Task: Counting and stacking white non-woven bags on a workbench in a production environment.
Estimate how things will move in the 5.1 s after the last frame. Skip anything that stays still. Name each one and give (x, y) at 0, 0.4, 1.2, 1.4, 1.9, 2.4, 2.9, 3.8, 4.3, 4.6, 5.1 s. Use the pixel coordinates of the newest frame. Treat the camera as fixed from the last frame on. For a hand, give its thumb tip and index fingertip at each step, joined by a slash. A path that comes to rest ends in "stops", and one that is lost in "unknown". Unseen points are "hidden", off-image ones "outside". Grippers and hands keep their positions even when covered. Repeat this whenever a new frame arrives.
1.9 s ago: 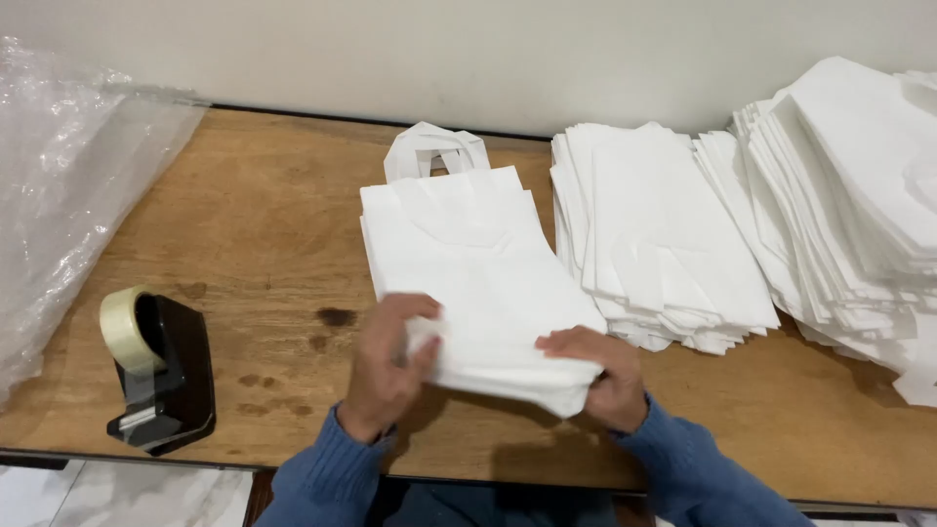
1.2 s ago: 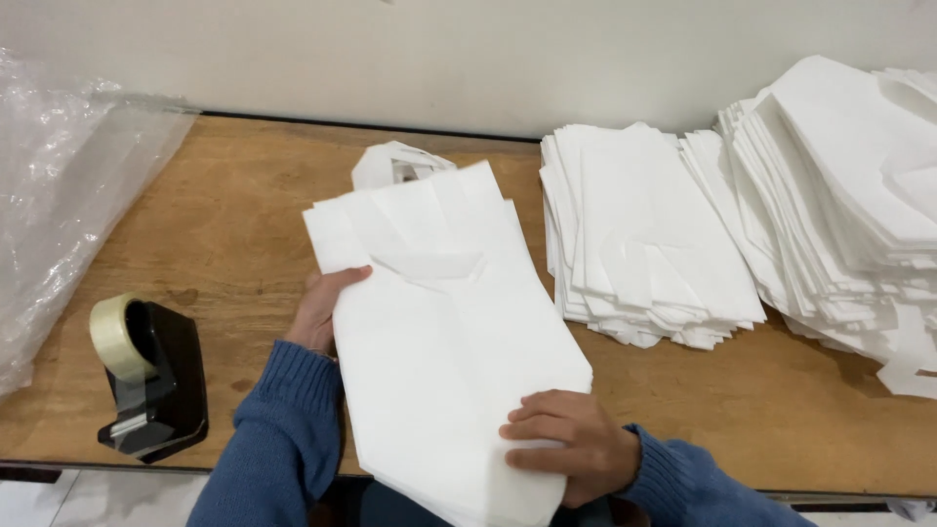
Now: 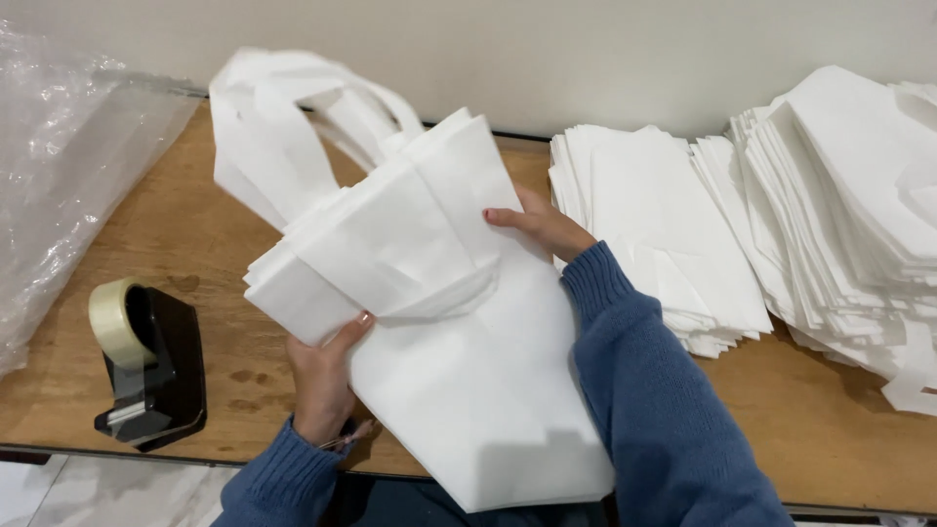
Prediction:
stack of white non-woven bags with handles: (447, 315) (448, 301) (410, 292) (429, 278) (474, 346) (476, 356) (489, 348) (476, 340) (466, 350) (475, 343) (473, 344)
left hand: (378, 308)/(339, 296) (387, 311)/(338, 268) (308, 309)/(287, 304) (330, 317)/(309, 302) (328, 342)/(314, 324) (335, 344)/(286, 312) (331, 333)/(317, 307) (322, 324)/(308, 304) (323, 298)/(341, 280) (306, 288)/(301, 282) (330, 304)/(316, 294)
right hand: (473, 215)/(470, 190) (519, 207)/(515, 129) (551, 315)/(541, 274) (575, 265)/(570, 242) (584, 325)/(584, 310) (583, 326)/(592, 273) (363, 364)/(346, 308) (423, 334)/(408, 271) (350, 394)/(370, 267) (411, 324)/(399, 250) (423, 327)/(410, 264)

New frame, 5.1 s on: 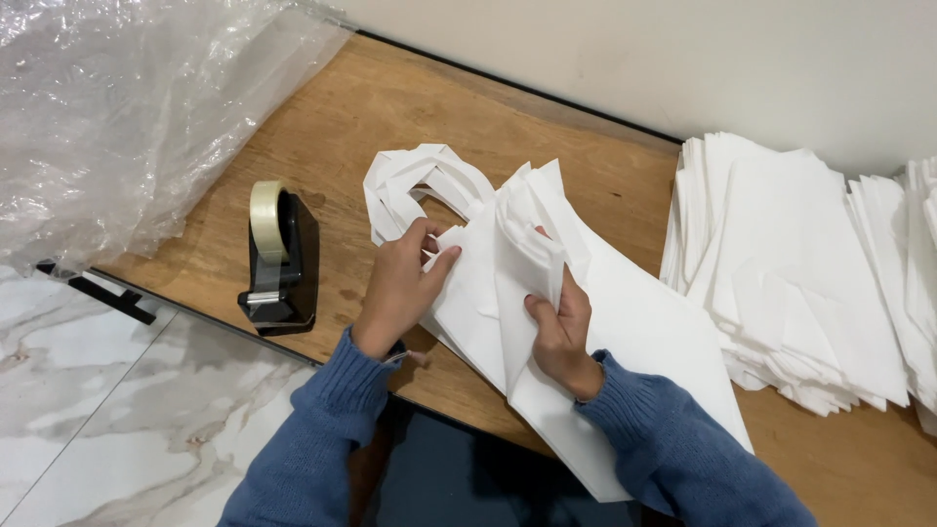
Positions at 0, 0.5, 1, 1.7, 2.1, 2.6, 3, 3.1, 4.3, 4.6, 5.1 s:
left hand: (454, 252)/(441, 239) (455, 245)/(468, 230) (440, 278)/(427, 258) (462, 262)/(459, 240) (461, 250)/(479, 236) (446, 275)/(431, 254) (470, 270)/(468, 251) (473, 273)/(474, 251) (452, 267)/(457, 249) (451, 266)/(460, 255) (464, 262)/(404, 223)
right hand: (541, 298)/(544, 233) (465, 326)/(495, 236) (534, 312)/(535, 267) (516, 309)/(532, 246) (508, 310)/(540, 246) (572, 311)/(631, 255) (503, 337)/(527, 248) (503, 335)/(531, 238) (520, 301)/(559, 238) (509, 302)/(547, 241) (533, 300)/(581, 251)

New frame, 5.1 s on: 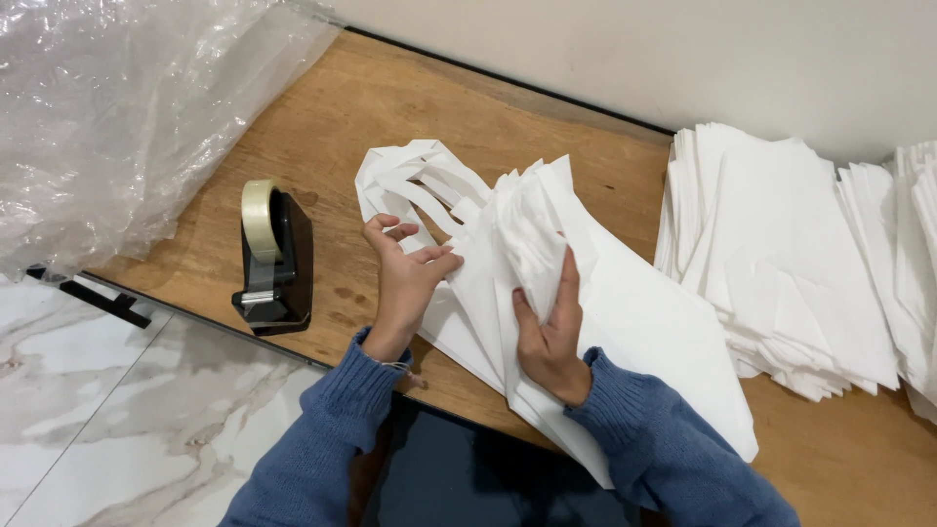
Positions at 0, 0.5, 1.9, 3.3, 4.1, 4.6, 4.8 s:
stack of white non-woven bags with handles: (580, 321) (587, 320) (581, 318) (588, 316) (596, 318) stops
left hand: (456, 258)/(396, 221) (432, 283)/(480, 226) (416, 255)/(407, 253) (466, 273)/(484, 224) (422, 250)/(414, 243) (417, 226)/(383, 186) (455, 261)/(433, 193)
right hand: (526, 295)/(572, 245) (632, 281)/(727, 241) (532, 288)/(567, 213) (535, 315)/(583, 254) (546, 292)/(589, 241) (551, 289)/(597, 236) (568, 286)/(619, 234)

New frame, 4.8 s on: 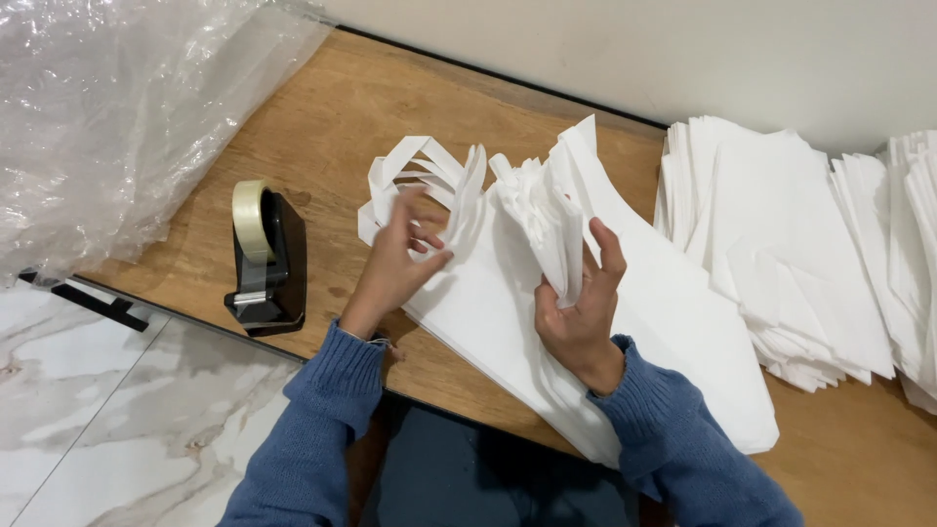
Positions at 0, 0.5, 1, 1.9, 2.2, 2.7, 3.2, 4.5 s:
left hand: (447, 257)/(424, 190) (450, 265)/(459, 248) (441, 258)/(438, 226) (411, 224)/(383, 203) (404, 225)/(371, 205) (410, 225)/(376, 193) (483, 301)/(471, 274) (413, 226)/(385, 200)
right hand: (560, 281)/(608, 228) (543, 300)/(580, 251) (493, 313)/(516, 261) (541, 279)/(591, 223) (540, 278)/(587, 224) (544, 278)/(592, 225) (617, 254)/(732, 197) (538, 290)/(559, 217)

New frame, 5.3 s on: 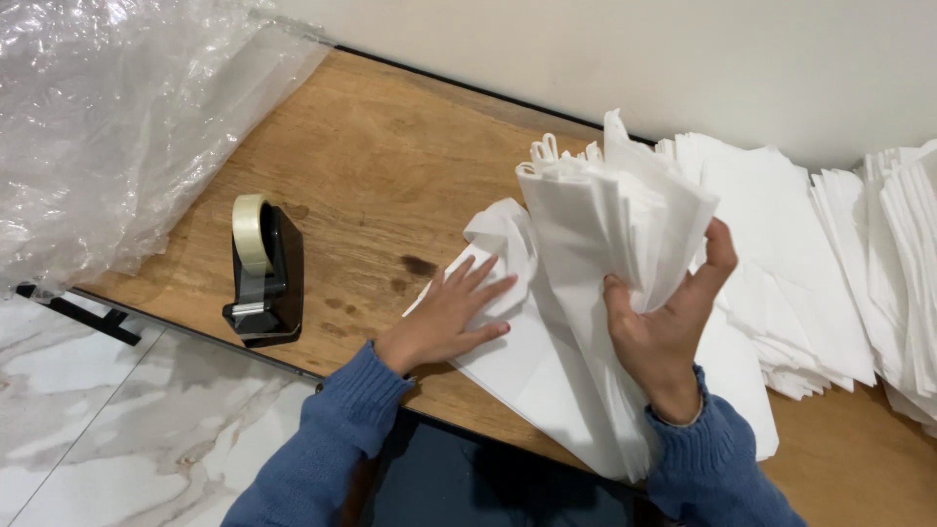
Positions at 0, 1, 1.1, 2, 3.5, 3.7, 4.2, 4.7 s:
stack of white non-woven bags with handles: (600, 322) (580, 340) (590, 339) (578, 295) (581, 272) (582, 259) stops
left hand: (511, 329)/(516, 283) (487, 267)/(470, 239) (492, 261)/(476, 240) (439, 298)/(445, 214) (401, 334)/(388, 177) (435, 272)/(402, 170) (442, 258)/(388, 175) (435, 260)/(410, 192)
right hand: (625, 279)/(720, 218) (708, 321)/(728, 312) (759, 345)/(788, 345) (711, 374)/(735, 334) (726, 314)/(752, 283) (725, 319)/(772, 264) (671, 262)/(709, 200) (572, 180)/(593, 79)

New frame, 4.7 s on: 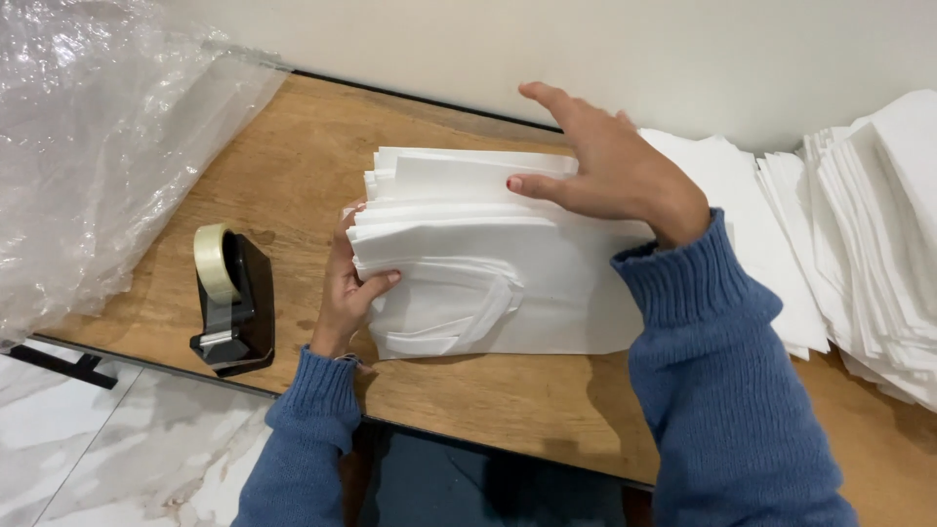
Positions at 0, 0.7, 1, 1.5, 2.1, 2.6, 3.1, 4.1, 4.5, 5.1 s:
stack of white non-woven bags with handles: (534, 256) (535, 260) (535, 262) (531, 261) (533, 263) (533, 264) (533, 271) (552, 279) (539, 263) (523, 265)
left hand: (397, 271)/(366, 207) (393, 293)/(377, 239) (392, 305)/(344, 241) (403, 292)/(379, 208) (421, 308)/(382, 258) (428, 310)/(392, 258) (437, 273)/(347, 155) (428, 250)/(405, 196) (420, 240)/(395, 191) (381, 313)/(371, 227)
right hand: (512, 183)/(523, 88) (506, 191)/(517, 206) (506, 198)/(514, 204) (505, 196)/(515, 208) (501, 180)/(500, 161) (482, 227)/(478, 186) (477, 259)/(464, 197) (682, 309)/(699, 213) (672, 278)/(701, 236) (675, 313)/(687, 272)

